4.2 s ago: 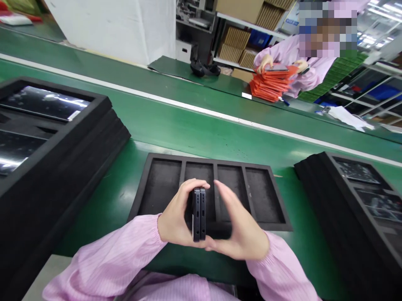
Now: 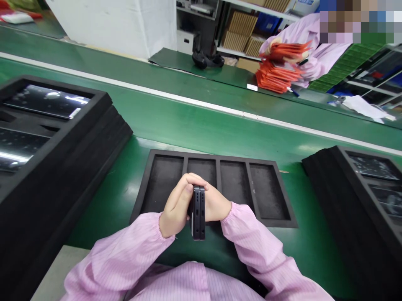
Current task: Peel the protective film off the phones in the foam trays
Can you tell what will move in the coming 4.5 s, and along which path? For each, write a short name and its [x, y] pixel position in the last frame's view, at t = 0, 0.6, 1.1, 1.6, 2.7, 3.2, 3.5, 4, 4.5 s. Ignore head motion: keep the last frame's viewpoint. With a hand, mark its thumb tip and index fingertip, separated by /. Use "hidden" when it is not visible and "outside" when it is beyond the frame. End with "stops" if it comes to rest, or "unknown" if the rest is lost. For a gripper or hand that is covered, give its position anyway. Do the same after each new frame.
dark smartphone: [196, 212] [199, 191] [202, 193] [197, 191] [198, 192] [198, 193] [197, 195] [196, 189] [195, 188]
dark smartphone: [202, 212] [204, 193] [208, 194] [205, 193] [205, 193] [204, 194] [205, 196] [202, 189] [202, 188]
left hand: [190, 185]/[206, 191] [208, 203]/[205, 171] [210, 209]/[199, 164] [207, 168]/[206, 150] [199, 185]/[206, 155] [200, 182]/[206, 157] [203, 175]/[205, 158] [200, 166]/[202, 154] [200, 165]/[202, 154]
right hand: [184, 218]/[186, 194] [208, 173]/[201, 166] [213, 172]/[210, 149] [208, 174]/[203, 152] [204, 177]/[207, 156] [205, 173]/[208, 157] [206, 175]/[207, 158] [203, 168]/[202, 156] [202, 166]/[199, 155]

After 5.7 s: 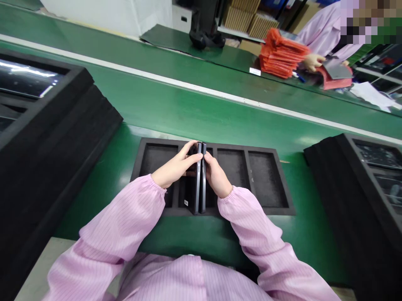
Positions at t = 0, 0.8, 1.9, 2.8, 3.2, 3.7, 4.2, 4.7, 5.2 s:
dark smartphone: [194, 178] [192, 181] [192, 182] [194, 183] [195, 175] [200, 196] [198, 196] [197, 205] [197, 185]
dark smartphone: [203, 178] [202, 181] [202, 182] [204, 184] [206, 176] [210, 198] [208, 196] [206, 206] [202, 187]
left hand: [203, 153]/[202, 143] [199, 159]/[197, 144] [192, 152]/[197, 144] [194, 157]/[199, 147] [205, 181]/[203, 150] [211, 231]/[195, 160] [213, 229]/[211, 166] [204, 240]/[215, 173] [211, 195]/[198, 153]
right hand: [203, 153]/[194, 146] [190, 204]/[186, 153] [190, 203]/[187, 152] [191, 210]/[188, 151] [188, 210]/[190, 154] [186, 208]/[199, 149] [183, 208]/[204, 148] [188, 190]/[192, 164] [206, 166]/[196, 163]

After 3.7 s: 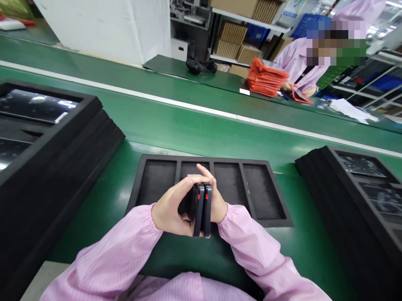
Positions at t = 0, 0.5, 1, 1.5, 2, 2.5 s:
dark smartphone: [198, 210] [196, 209] [195, 218] [194, 199] [196, 194] [191, 194]
dark smartphone: [207, 211] [205, 209] [204, 219] [199, 200] [202, 195] [199, 196]
left hand: [209, 245]/[192, 177] [211, 242]/[207, 181] [202, 254]/[210, 187] [208, 209]/[195, 167] [206, 199]/[193, 167] [196, 182]/[204, 168]
right hand: [184, 223]/[196, 164] [181, 223]/[200, 164] [187, 204]/[189, 179] [203, 180]/[193, 177] [195, 171]/[199, 158] [208, 162]/[198, 157]

